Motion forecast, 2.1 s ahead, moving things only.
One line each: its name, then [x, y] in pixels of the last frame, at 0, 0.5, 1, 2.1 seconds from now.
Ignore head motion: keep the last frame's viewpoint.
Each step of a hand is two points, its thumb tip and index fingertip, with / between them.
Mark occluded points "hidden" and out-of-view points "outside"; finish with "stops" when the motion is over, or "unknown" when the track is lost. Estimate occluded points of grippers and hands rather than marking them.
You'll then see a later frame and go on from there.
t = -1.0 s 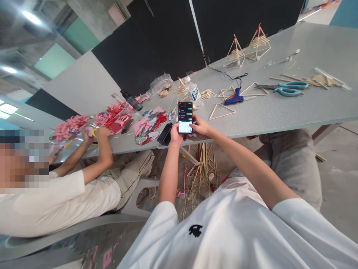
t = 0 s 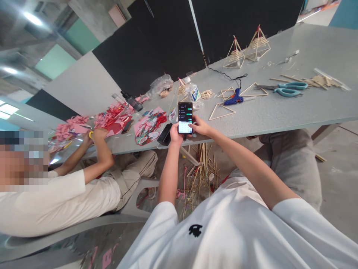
right hand: [187, 125]/[188, 119] [186, 127]/[189, 119] [189, 121]/[189, 119] [185, 133]/[189, 118]

